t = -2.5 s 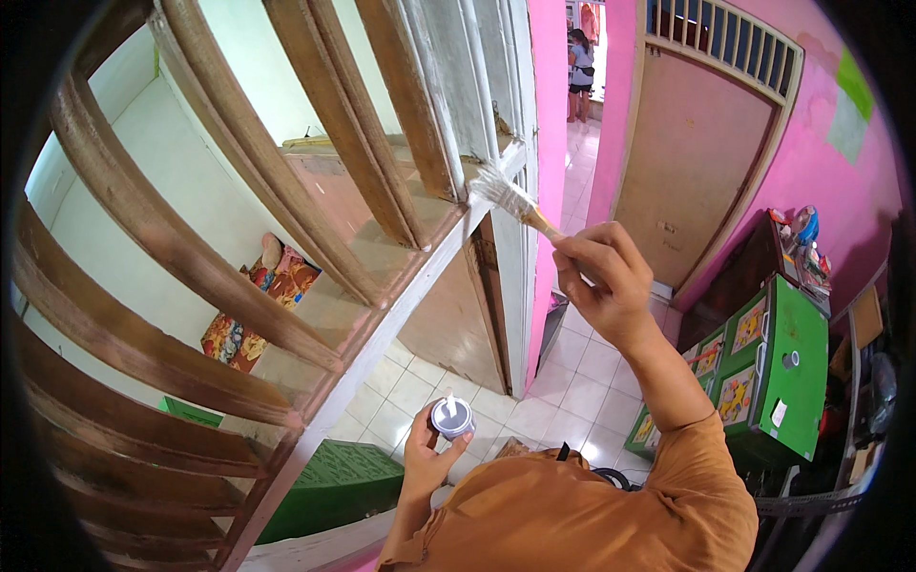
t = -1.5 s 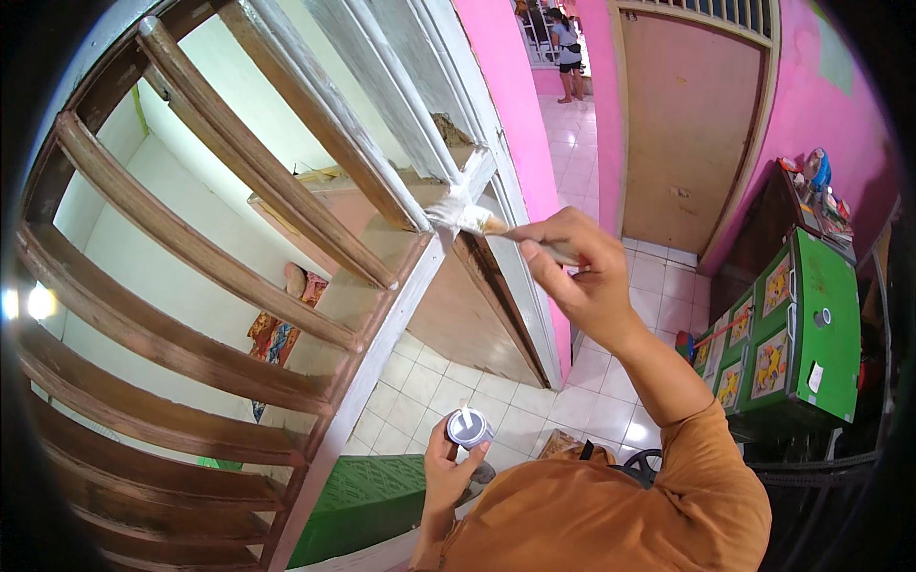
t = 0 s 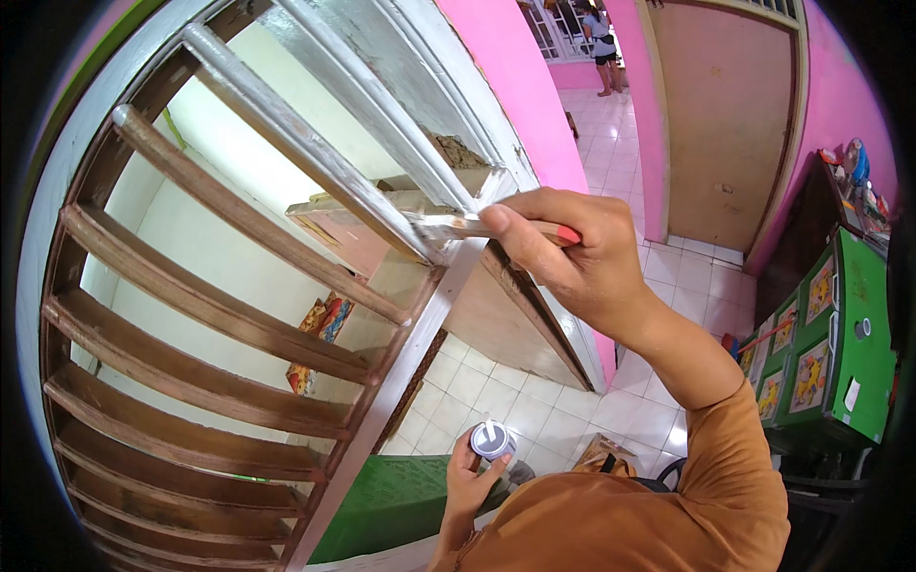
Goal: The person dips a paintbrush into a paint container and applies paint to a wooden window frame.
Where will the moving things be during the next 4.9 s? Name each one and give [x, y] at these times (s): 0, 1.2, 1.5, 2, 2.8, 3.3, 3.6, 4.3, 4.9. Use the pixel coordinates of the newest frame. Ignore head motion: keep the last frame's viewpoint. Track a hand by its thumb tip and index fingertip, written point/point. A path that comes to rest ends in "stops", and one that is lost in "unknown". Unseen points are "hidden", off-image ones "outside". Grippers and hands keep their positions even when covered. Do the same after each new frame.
wooden-handled paintbrush: [479, 226] [414, 136] [325, 39] [396, 184] [427, 134] [369, 185] [331, 199] [196, 102] [223, 131]
right hand: [495, 216]/[493, 212] [427, 124]/[427, 129] [349, 50]/[346, 37] [434, 225]/[423, 187] [485, 101]/[477, 113] [436, 216]/[397, 185] [384, 220]/[342, 205] [252, 126]/[222, 100] [236, 134]/[226, 103]

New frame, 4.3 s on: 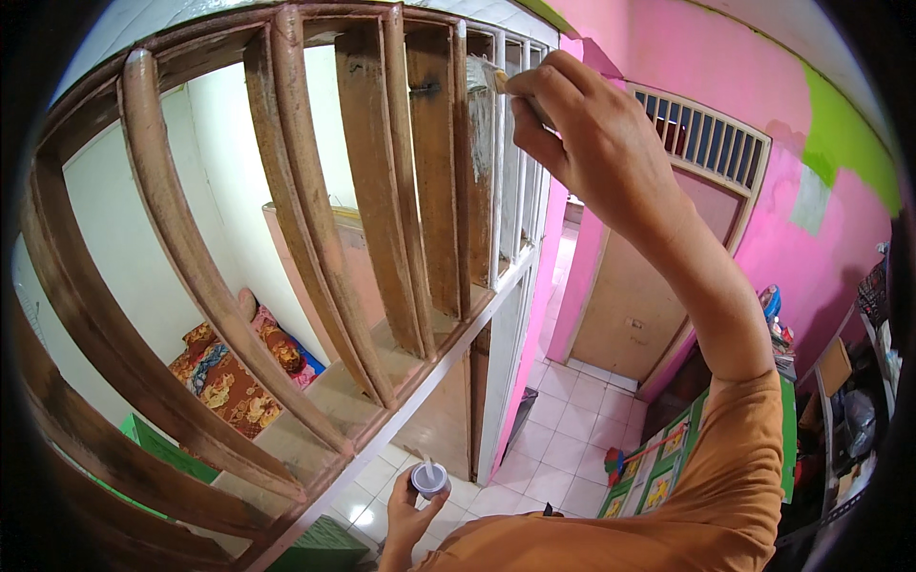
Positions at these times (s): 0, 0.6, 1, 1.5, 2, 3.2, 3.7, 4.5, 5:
wooden-handled paintbrush: [504, 83] [498, 114] [519, 69] [495, 66] [508, 56] [492, 115] [492, 168] [526, 165] [512, 212]
right hand: [522, 131]/[534, 107] [508, 125]/[521, 106] [522, 94]/[542, 83] [506, 88]/[520, 75] [519, 89]/[537, 78] [515, 149]/[523, 134] [514, 181]/[517, 159] [563, 201]/[551, 172] [545, 256]/[531, 224]

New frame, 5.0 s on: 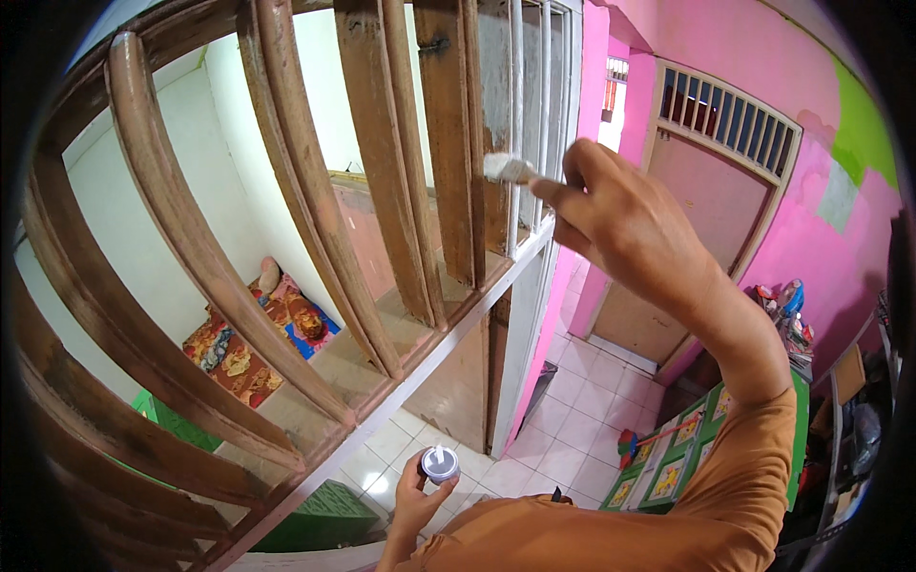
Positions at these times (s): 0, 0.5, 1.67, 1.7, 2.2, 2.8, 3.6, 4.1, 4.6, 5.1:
wooden-handled paintbrush: [532, 177] [516, 174] [519, 100] [523, 77] [542, 37] [550, 74] [554, 240] [560, 400] [529, 412] [517, 418]
small paint can with stir stick: [439, 465] [438, 465] [435, 465] [434, 465] [439, 464] [442, 464] [442, 455] [482, 427] [489, 431] [491, 433]
left hand: [457, 480]/[434, 451] [456, 481]/[434, 451] [452, 482]/[431, 450] [453, 481]/[431, 450] [457, 480]/[435, 450] [461, 482]/[439, 451] [460, 473]/[434, 438] [496, 448]/[475, 405] [503, 451]/[487, 410] [501, 452]/[489, 411]
right hand: [566, 226]/[553, 191] [546, 196]/[557, 196] [533, 125]/[551, 127] [538, 106]/[556, 109] [564, 37]/[567, 18] [566, 110]/[580, 101] [584, 261]/[576, 250] [590, 393]/[592, 382] [550, 412]/[548, 402] [532, 418]/[527, 408]

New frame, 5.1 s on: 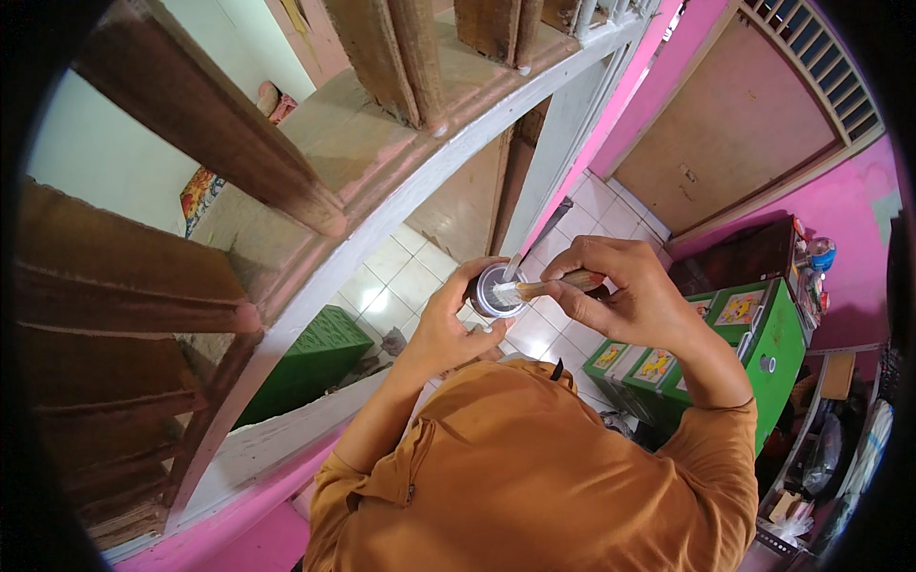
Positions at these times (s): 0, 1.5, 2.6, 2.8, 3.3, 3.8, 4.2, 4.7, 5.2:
wooden-handled paintbrush: [541, 289] [602, 233] outside hidden hidden outside hidden outside hidden
small paint can with stir stick: [498, 290] [495, 263] [476, 277] [472, 281] [453, 296] [445, 300] [443, 300] [435, 304] [432, 305]
left hand: [508, 320]/[499, 260] [511, 297]/[488, 234] [495, 307]/[469, 250] [490, 311]/[466, 257] [473, 322]/[447, 271] [465, 326]/[437, 276] [465, 323]/[436, 276] [457, 326]/[427, 281] [455, 327]/[428, 284]
right hand: [563, 293]/[558, 276] [657, 231]/[640, 231] [705, 12]/[736, 3] unknown

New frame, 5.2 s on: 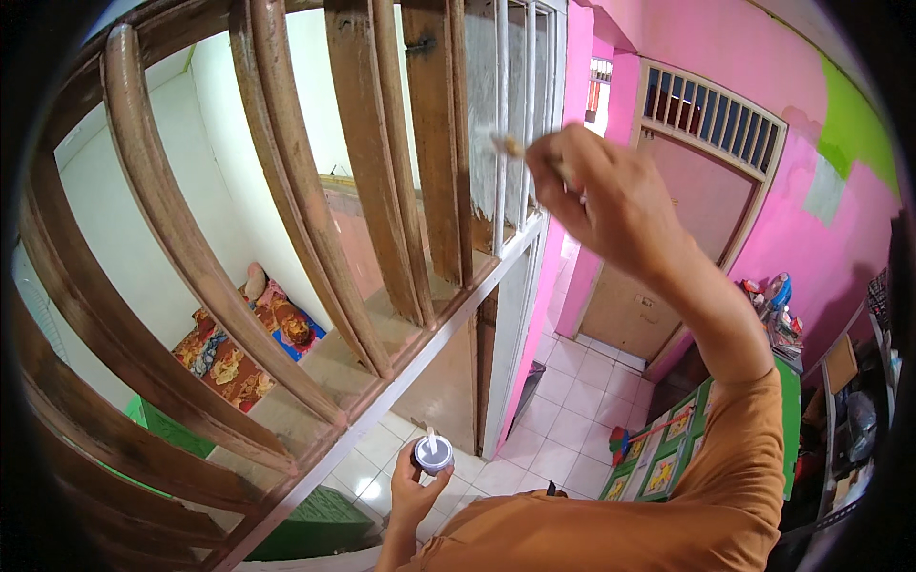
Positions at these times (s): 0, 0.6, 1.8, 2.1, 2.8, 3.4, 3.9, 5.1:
wooden-handled paintbrush: [521, 150] [507, 137] [496, 234] [501, 241] [514, 233] [498, 254] [491, 232] [498, 259]
right hand: [535, 163]/[554, 152] [522, 161]/[539, 148] [510, 270]/[515, 257] [522, 275]/[524, 260] [532, 284]/[535, 268] [522, 287]/[518, 269] [517, 279]/[509, 260] [524, 294]/[518, 274]

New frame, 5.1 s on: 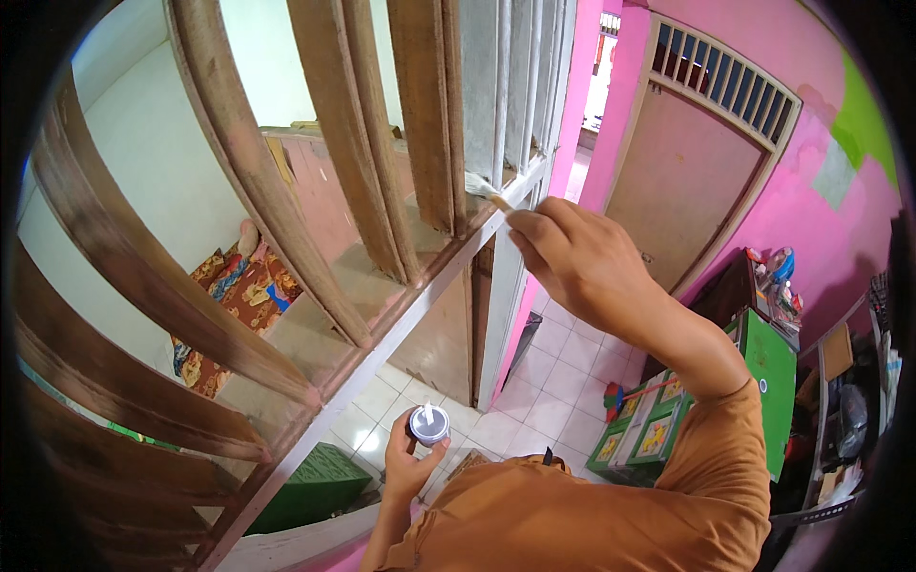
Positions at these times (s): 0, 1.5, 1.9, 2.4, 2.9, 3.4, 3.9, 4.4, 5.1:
wooden-handled paintbrush: [501, 204] [495, 203] [534, 206] [544, 170] outside outside outside outside outside
small paint can with stir stick: [428, 425] [429, 424] [427, 424] [426, 418] [423, 415] [420, 418] [417, 414] [410, 418] [411, 425]
left hand: [447, 442]/[420, 408] [449, 442]/[421, 408] [447, 440]/[419, 407] [446, 434]/[419, 403] [444, 431]/[418, 401] [441, 431]/[415, 402] [437, 427]/[415, 399] [432, 427]/[407, 401] [428, 433]/[403, 409]
right hand: [530, 247]/[525, 224] [526, 247]/[518, 223] [555, 237]/[557, 220] [569, 194]/[575, 180] outside outside outside outside outside

